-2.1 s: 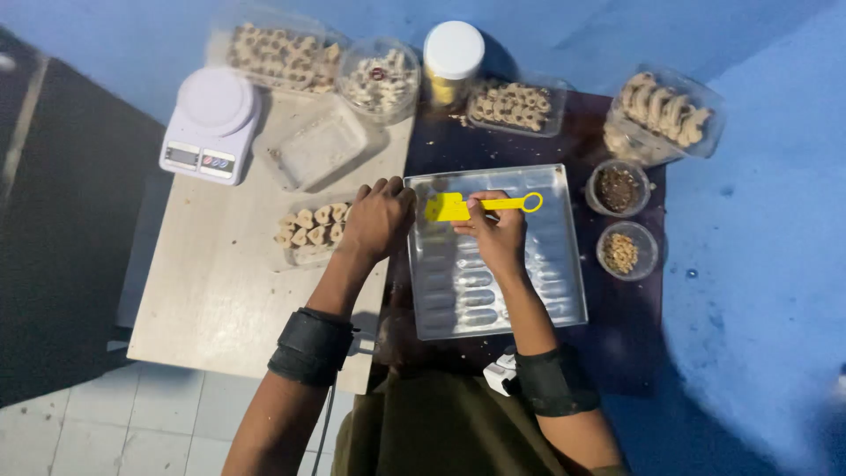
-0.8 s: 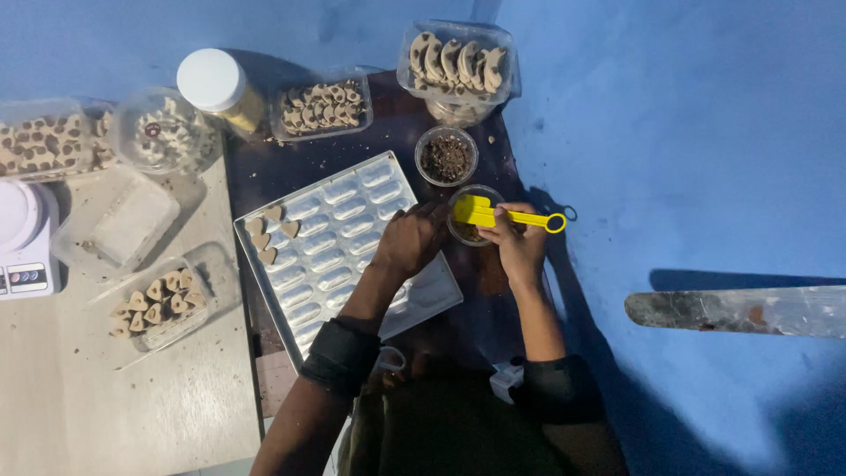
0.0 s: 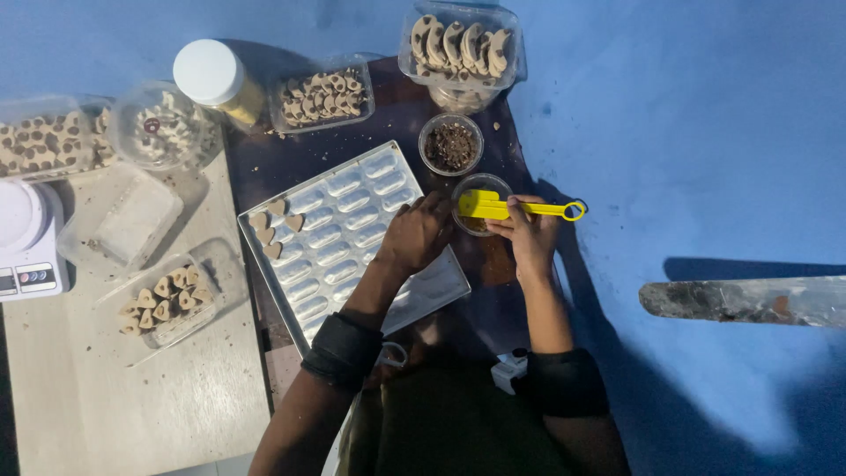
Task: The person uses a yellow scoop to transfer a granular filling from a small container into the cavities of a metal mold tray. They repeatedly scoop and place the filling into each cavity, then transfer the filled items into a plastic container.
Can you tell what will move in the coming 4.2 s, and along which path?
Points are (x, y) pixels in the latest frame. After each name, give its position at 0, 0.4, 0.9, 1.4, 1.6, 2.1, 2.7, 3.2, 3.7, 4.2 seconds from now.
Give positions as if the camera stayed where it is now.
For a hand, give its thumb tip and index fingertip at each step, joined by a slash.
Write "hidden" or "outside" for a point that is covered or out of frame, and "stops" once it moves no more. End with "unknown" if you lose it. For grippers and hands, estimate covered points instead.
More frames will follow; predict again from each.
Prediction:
yellow plastic scoop: (516, 208) (518, 205) (468, 195) (357, 203) (337, 205) (329, 202) (332, 200) (334, 199) (319, 221) (244, 261)
heart-shaped cookie: (295, 222) (295, 222) (295, 222) (295, 222) (295, 222) (295, 222) (287, 216) (289, 223) (277, 237) hidden
left hand: (451, 229)/(452, 199) (450, 230)/(458, 207) (404, 239)/(408, 201) (325, 267)/(310, 221) (310, 270)/(292, 225) (308, 260)/(288, 217) (300, 261)/(283, 215) (302, 267)/(275, 224) (286, 275)/(266, 240) (204, 304)/(186, 279)
right hand: (511, 199)/(510, 200) (518, 195)/(517, 194) (465, 185)/(467, 184) (352, 198)/(354, 195) (332, 200)/(333, 196) (321, 197)/(325, 193) (324, 195)/(328, 192) (329, 198)/(336, 192) (312, 219)/(320, 213) (234, 262)/(242, 253)

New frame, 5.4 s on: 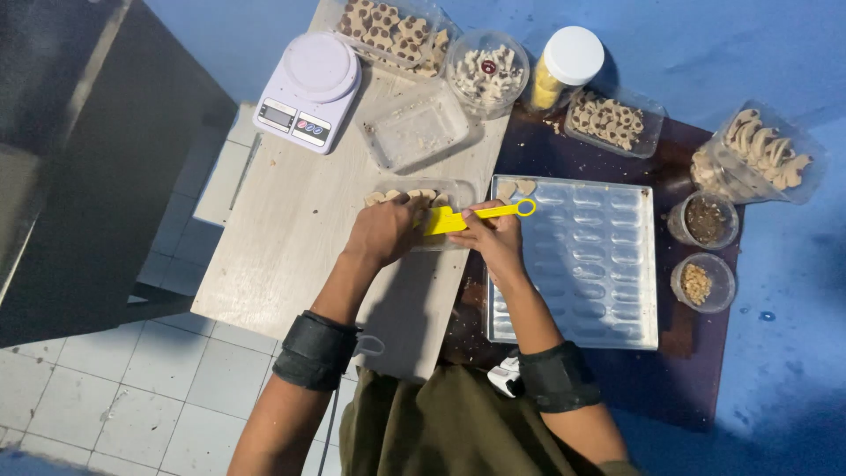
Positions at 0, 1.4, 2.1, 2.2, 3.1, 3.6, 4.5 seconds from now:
yellow plastic scoop: (473, 216) (502, 214) (636, 256) (658, 267) (750, 302) (752, 300) (754, 289)
left hand: (421, 223)/(420, 203) (443, 230)/(437, 206) (566, 253)/(561, 237) (579, 262)/(575, 247) (694, 304)/(691, 280) (703, 310)/(690, 281) (676, 265)/(669, 258)
right hand: (467, 211)/(475, 210) (504, 209)/(508, 205) (639, 250)/(642, 252) (660, 261)/(660, 260) (749, 296)/(742, 292) (750, 292)/(745, 290) (760, 283)/(753, 282)

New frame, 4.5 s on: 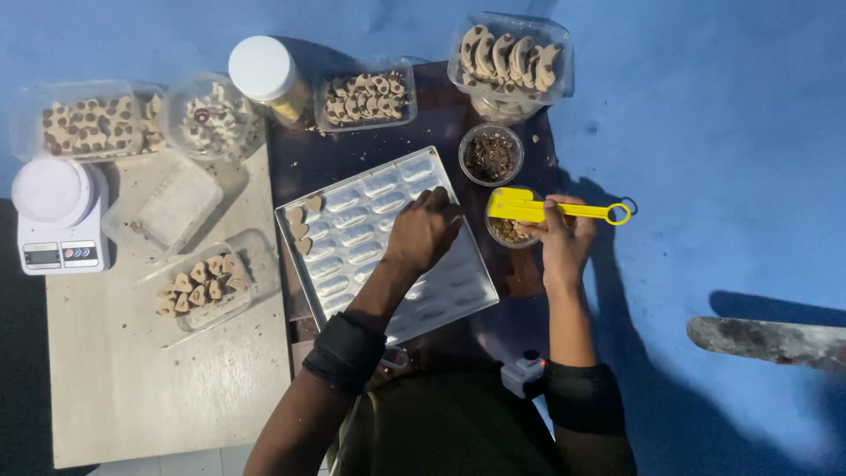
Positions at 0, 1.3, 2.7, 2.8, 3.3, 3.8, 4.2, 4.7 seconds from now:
yellow plastic scoop: (550, 208) (546, 222) (421, 210) (392, 215) (337, 228) (339, 226) (352, 221) (341, 230)
left hand: (460, 223)/(456, 217) (484, 237)/(475, 226) (378, 258)/(371, 226) (356, 266)/(347, 234) (321, 277)/(312, 263) (326, 274)/(308, 248) (322, 275)/(306, 251) (323, 279)/(307, 269)
right hand: (549, 202)/(550, 199) (540, 217)/(540, 214) (416, 205)/(417, 202) (387, 210)/(388, 208) (331, 225)/(332, 223) (332, 223)/(334, 220) (347, 219)/(350, 214) (335, 231)/(338, 225)

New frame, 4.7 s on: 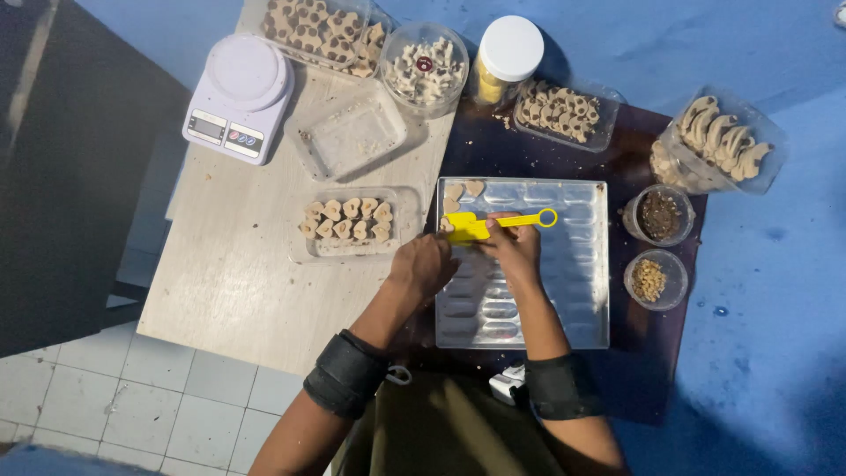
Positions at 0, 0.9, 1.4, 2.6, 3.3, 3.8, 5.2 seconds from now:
yellow plastic scoop: (493, 223) (495, 229) (506, 231) (511, 230) (513, 228) (480, 221) (419, 213)
left hand: (458, 261)/(441, 244) (451, 255)/(442, 234) (467, 264)/(456, 231) (466, 255)/(466, 236) (455, 236)/(465, 216) (431, 224)/(420, 203) (359, 221)/(362, 194)
right hand: (489, 222)/(489, 217) (492, 226)/(492, 222) (503, 228)/(501, 225) (508, 229)/(507, 226) (511, 224)/(509, 222) (478, 218)/(477, 215) (413, 210)/(416, 206)

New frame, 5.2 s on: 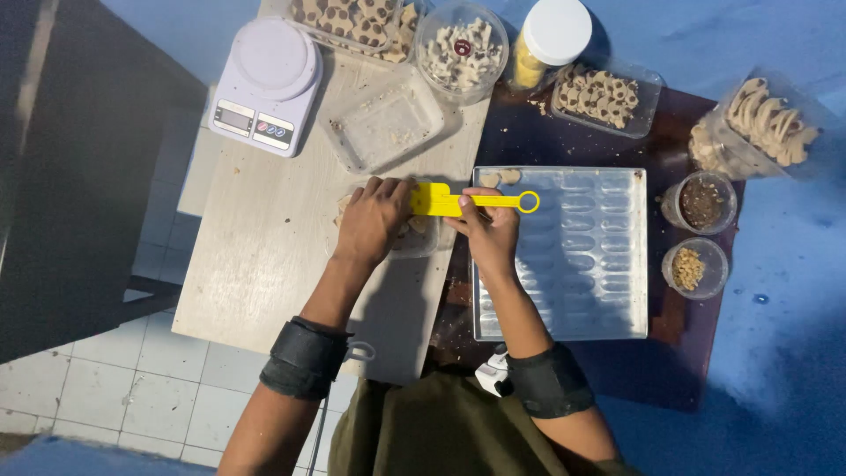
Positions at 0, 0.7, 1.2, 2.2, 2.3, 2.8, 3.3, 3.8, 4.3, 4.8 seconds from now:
yellow plastic scoop: (468, 201) (493, 205) (595, 227) (769, 298) (759, 294) (759, 290) (770, 292) (763, 282) (674, 231) (558, 195)
left hand: (406, 210)/(409, 182) (401, 205)/(404, 177) (519, 215)/(517, 201) (699, 296)/(698, 267) (692, 295)/(688, 264) (707, 295)/(692, 263) (702, 287)/(714, 258) (704, 280)/(709, 259) (604, 246)/(612, 210) (518, 236)/(501, 200)
right hand: (463, 198)/(464, 193) (489, 202)/(490, 197) (595, 222)/(592, 217) (771, 293)/(765, 287) (760, 291)/(754, 284) (761, 285)/(757, 281) (776, 286)/(767, 282) (769, 277)/(762, 272) (677, 225)/(671, 220) (555, 192)/(554, 187)

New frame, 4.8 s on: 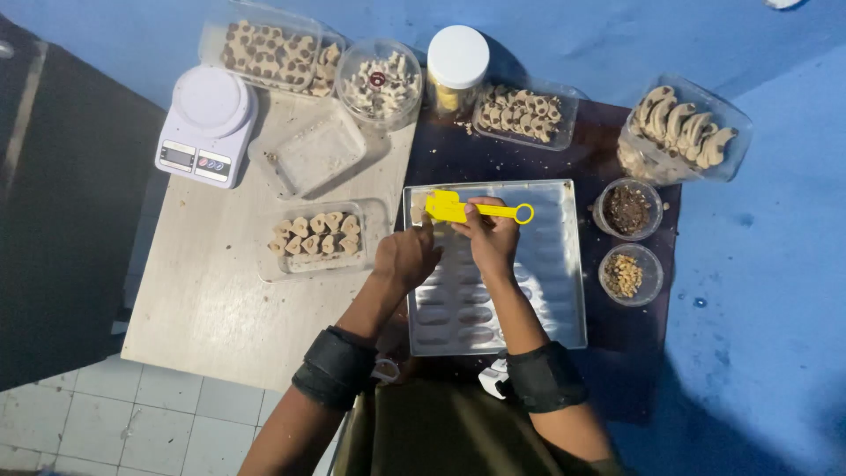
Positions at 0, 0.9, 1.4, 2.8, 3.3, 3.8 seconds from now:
left hand: (440, 251)/(423, 217) (423, 240)/(415, 210) (429, 245)/(415, 228) (409, 224)/(407, 222) (418, 231)/(422, 215) (423, 220)/(422, 206)

